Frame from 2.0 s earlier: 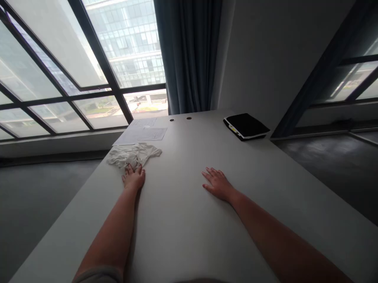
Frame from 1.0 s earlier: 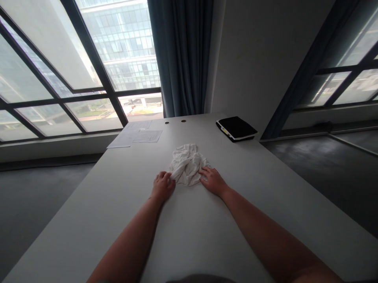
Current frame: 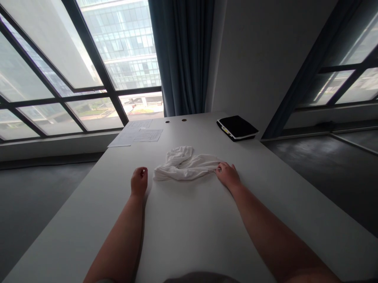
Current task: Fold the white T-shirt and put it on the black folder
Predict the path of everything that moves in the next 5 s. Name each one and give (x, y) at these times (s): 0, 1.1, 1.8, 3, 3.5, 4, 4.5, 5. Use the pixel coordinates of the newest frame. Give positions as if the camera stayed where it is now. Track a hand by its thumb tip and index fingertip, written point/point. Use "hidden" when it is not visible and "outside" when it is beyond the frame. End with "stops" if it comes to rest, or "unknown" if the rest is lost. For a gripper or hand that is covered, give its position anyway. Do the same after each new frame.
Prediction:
white T-shirt: (186, 166) (192, 168) (192, 170) (198, 168) (201, 169) (201, 171) (203, 177) (207, 176)
left hand: (146, 170)/(146, 170) (171, 179)/(169, 179) (157, 176)/(156, 180) (158, 173)/(160, 171) (171, 182)/(172, 174) (165, 177)/(167, 174) (172, 181)/(173, 185) (173, 183)/(177, 175)
right hand: (218, 169)/(217, 170) (199, 184)/(196, 184) (203, 176)/(203, 178) (212, 167)/(212, 163) (206, 172)/(202, 165) (199, 184)/(193, 181) (210, 171)/(208, 167) (224, 166)/(224, 163)

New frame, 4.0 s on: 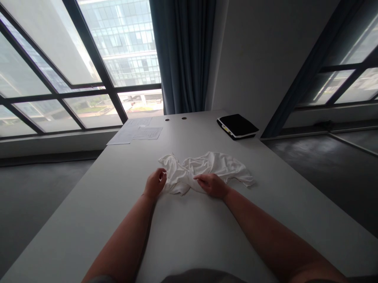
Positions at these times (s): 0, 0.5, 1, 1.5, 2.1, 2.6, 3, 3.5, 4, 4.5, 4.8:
white T-shirt: (201, 170) (202, 175) (206, 174) (208, 175) (218, 174) (218, 179) (224, 179) (224, 180) (220, 182) (214, 177) (212, 177)
left hand: (165, 175)/(166, 172) (171, 179)/(173, 183) (172, 181)/(176, 173) (175, 183)/(179, 184) (188, 193)/(188, 186) (188, 194)/(192, 182) (194, 210)/(198, 209) (196, 203)/(198, 191) (193, 198)/(196, 194) (174, 180)/(171, 177) (170, 179)/(170, 178)
right hand: (199, 182)/(193, 179) (210, 170)/(208, 165) (223, 165)/(224, 161) (202, 164)/(199, 160) (220, 158)/(219, 155) (207, 162)/(206, 157) (221, 159)/(223, 155) (219, 161)/(217, 156) (208, 164)/(207, 161) (214, 157)/(215, 157) (219, 156)/(220, 155)

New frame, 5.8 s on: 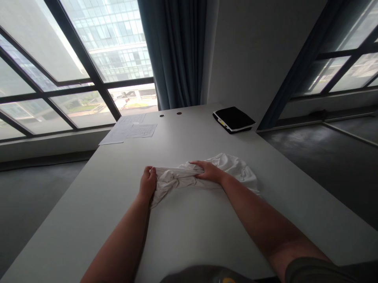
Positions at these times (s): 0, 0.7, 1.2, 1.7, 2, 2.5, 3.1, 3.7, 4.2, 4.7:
white T-shirt: (200, 176) (199, 172) (199, 169) (197, 171) (197, 173) (195, 173) (201, 180) (201, 187) (201, 197) (190, 201)
left hand: (154, 168)/(155, 171) (176, 186)/(172, 166) (170, 182)/(170, 167) (158, 182)/(162, 169) (166, 183)/(168, 172) (163, 176)/(165, 175) (177, 193)/(181, 190) (187, 206)/(189, 203) (188, 194)/(190, 192) (169, 179)/(169, 177)
right hand: (196, 177)/(189, 163) (197, 167)/(197, 161) (205, 156)/(206, 154) (212, 153)/(211, 154) (211, 154)/(210, 154) (213, 155)/(212, 159) (212, 167)/(211, 169) (217, 161)/(214, 162) (203, 173)/(201, 165) (186, 176)/(181, 174)

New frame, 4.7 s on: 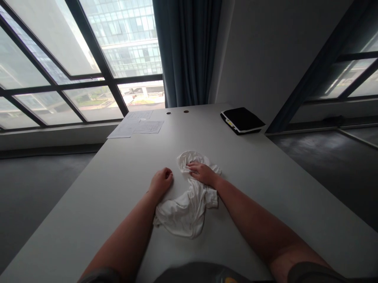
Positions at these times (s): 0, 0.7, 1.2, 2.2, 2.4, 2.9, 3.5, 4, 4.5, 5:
white T-shirt: (193, 198) (188, 196) (188, 193) (189, 190) (189, 190) (189, 189) (186, 191) (185, 191) (185, 190) (184, 186)
left hand: (173, 176)/(174, 174) (171, 175)/(170, 176) (159, 165)/(163, 166) unknown
right hand: (190, 174)/(185, 172) (199, 161)/(197, 161) (199, 163)/(199, 164) (211, 164)/(210, 164) (216, 159)/(217, 160) (218, 159)/(220, 161) (200, 176)/(198, 168) (199, 177)/(195, 171) (197, 177)/(196, 168) (201, 170)/(203, 162)

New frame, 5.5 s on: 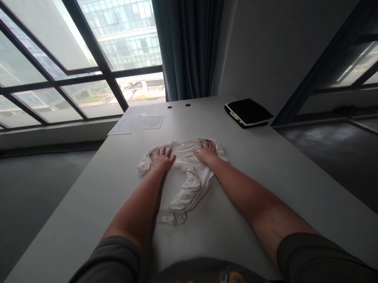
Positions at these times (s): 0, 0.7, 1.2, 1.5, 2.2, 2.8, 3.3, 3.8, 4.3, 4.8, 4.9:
white T-shirt: (189, 173) (193, 170) (195, 168) (195, 168) (195, 167) (196, 167) (196, 167) (195, 167) (194, 167) (192, 164) (192, 160)
left hand: (175, 155)/(171, 148) (169, 146)/(168, 141) (164, 147)/(163, 142) (150, 156)/(147, 151) (143, 152)/(137, 147) (141, 154)/(135, 148) (141, 153)/(137, 151) (140, 152)/(129, 145) (161, 155)/(161, 152) (163, 154)/(163, 149) (162, 150)/(162, 147)
right hand: (194, 150)/(202, 142) (211, 141)/(211, 138) (228, 147)/(228, 142) (227, 146)/(229, 144) (235, 139)/(238, 136) (235, 142)/(243, 133) (231, 142)/(229, 139) (218, 149)/(217, 145) (218, 150)/(216, 145) (205, 155)/(205, 147) (205, 151)/(205, 143)

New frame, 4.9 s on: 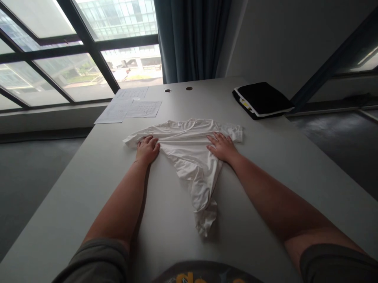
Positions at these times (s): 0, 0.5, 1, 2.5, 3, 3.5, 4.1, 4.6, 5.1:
white T-shirt: (193, 156) (190, 144) (191, 144) (191, 146) (194, 152) (192, 152) (193, 159) (188, 162) (185, 166)
left hand: (158, 144)/(158, 140) (154, 135)/(152, 132) (184, 183)/(187, 180) (196, 182)/(196, 179) (192, 190)/(194, 186) (197, 201)/(202, 186) (192, 194)/(193, 189) (158, 172)/(160, 169) (154, 201)/(153, 193)
right hand: (208, 146)/(207, 137) (210, 132)/(210, 127) (209, 174)/(206, 173) (206, 169)/(208, 170) (214, 165)/(215, 167) (210, 167)/(211, 168) (207, 168)/(211, 175) (208, 171)/(212, 176) (208, 169)/(209, 173)

